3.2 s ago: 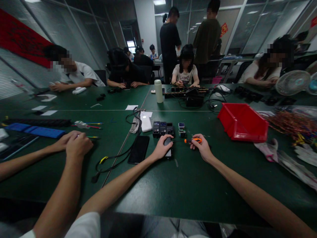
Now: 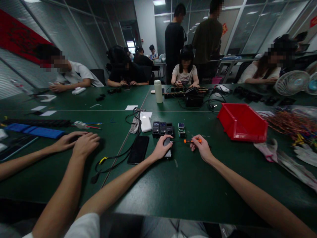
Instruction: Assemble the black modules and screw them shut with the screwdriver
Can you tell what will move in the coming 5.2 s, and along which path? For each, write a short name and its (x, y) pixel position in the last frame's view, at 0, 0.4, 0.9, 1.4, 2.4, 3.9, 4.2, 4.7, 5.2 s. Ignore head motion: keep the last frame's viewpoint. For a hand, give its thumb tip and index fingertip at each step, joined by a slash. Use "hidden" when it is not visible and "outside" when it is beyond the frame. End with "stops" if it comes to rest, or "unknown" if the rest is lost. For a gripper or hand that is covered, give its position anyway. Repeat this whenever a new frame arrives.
left hand: (172, 143)/(173, 138) (172, 143)/(173, 138) (172, 144)/(174, 138) (170, 142)/(172, 137) (167, 142)/(167, 136) (174, 150)/(174, 143) (174, 148)/(173, 142) (175, 149)/(171, 142) (176, 147)/(172, 140)
right hand: (194, 139)/(193, 140) (194, 139)/(193, 141) (196, 137)/(195, 140) (195, 138)/(196, 139) (190, 143)/(186, 144) stops

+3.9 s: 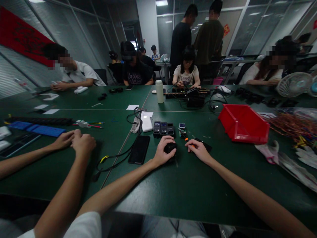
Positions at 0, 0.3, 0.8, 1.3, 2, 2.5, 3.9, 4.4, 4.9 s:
black module: (170, 149) (171, 148) (170, 148) (170, 146) (171, 147) (176, 148) (177, 145) (172, 140) (168, 140)
left hand: (176, 150)/(175, 143) (175, 148)/(175, 142) (176, 149)/(173, 142) (177, 148)/(173, 140) (176, 146)/(168, 136) (175, 146)/(170, 140) (180, 152)/(178, 141) (177, 146)/(173, 134) (173, 143)/(167, 130)
right hand: (189, 145)/(186, 146) (189, 145)/(186, 146) (189, 146)/(186, 146) (189, 146)/(186, 146) (188, 146)/(185, 146) (184, 156)/(181, 146) (189, 147)/(185, 138) (194, 143)/(193, 134) (190, 145)/(190, 145)

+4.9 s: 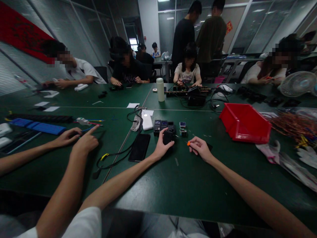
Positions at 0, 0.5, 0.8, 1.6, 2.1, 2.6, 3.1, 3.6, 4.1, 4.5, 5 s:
orange and black screwdriver: (190, 145) (189, 147) (188, 147) (189, 147) (190, 144) (190, 142) (190, 142) (190, 141) (191, 138) (188, 142) (189, 141)
left hand: (174, 142)/(168, 129) (172, 142)/(167, 130) (172, 142)/(167, 131) (172, 142)/(167, 130) (172, 141)/(167, 130) (173, 141)/(166, 130) (173, 141)/(166, 130) (172, 140)/(165, 130) (173, 142)/(167, 130) (172, 140)/(169, 132) (172, 142)/(172, 134)
right hand: (191, 143)/(190, 144) (188, 147)/(187, 146) (187, 147)/(186, 146) (187, 146)/(186, 146) (194, 141)/(190, 140) (192, 142)/(193, 139) (194, 140)/(194, 139) (193, 141)/(194, 140) (195, 139)/(194, 137) (190, 144)/(188, 141) (191, 143)/(189, 140)

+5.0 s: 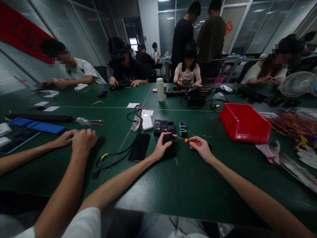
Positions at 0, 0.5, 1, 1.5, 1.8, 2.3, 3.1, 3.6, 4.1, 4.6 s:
black module: (169, 144) (171, 143) (171, 145) (171, 145) (173, 148) (172, 148) (175, 149) (172, 144) stops
orange and black screwdriver: (189, 141) (186, 144) (184, 147) (184, 148) (184, 148) (184, 148) (187, 148) stops
left hand: (172, 142)/(172, 134) (176, 146)/(173, 134) (173, 144)/(175, 137) (175, 148)/(173, 137) (177, 152)/(176, 138) (176, 153)/(175, 139) (177, 156)/(176, 141) (175, 150)/(173, 137) stops
right hand: (191, 143)/(189, 140) (187, 146)/(187, 144) (186, 149)/(185, 147) (186, 150)/(184, 148) (186, 150)/(184, 147) (187, 149)/(184, 145) (181, 154)/(180, 142) (177, 148)/(176, 138) stops

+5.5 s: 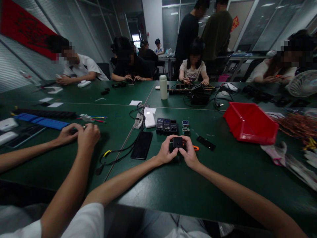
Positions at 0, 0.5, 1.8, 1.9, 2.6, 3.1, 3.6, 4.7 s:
left hand: (178, 149)/(177, 137) (178, 148)/(177, 137) (180, 146)/(177, 132) (180, 145)/(177, 132) (184, 149)/(180, 132) (180, 144)/(180, 135) (177, 140)/(178, 134) (182, 148)/(182, 135)
right hand: (180, 148)/(181, 138) (181, 147)/(181, 138) (183, 143)/(182, 133) (182, 143)/(182, 133) (187, 141)/(188, 134) (183, 144)/(186, 134) (179, 146)/(184, 133) (183, 143)/(188, 133)

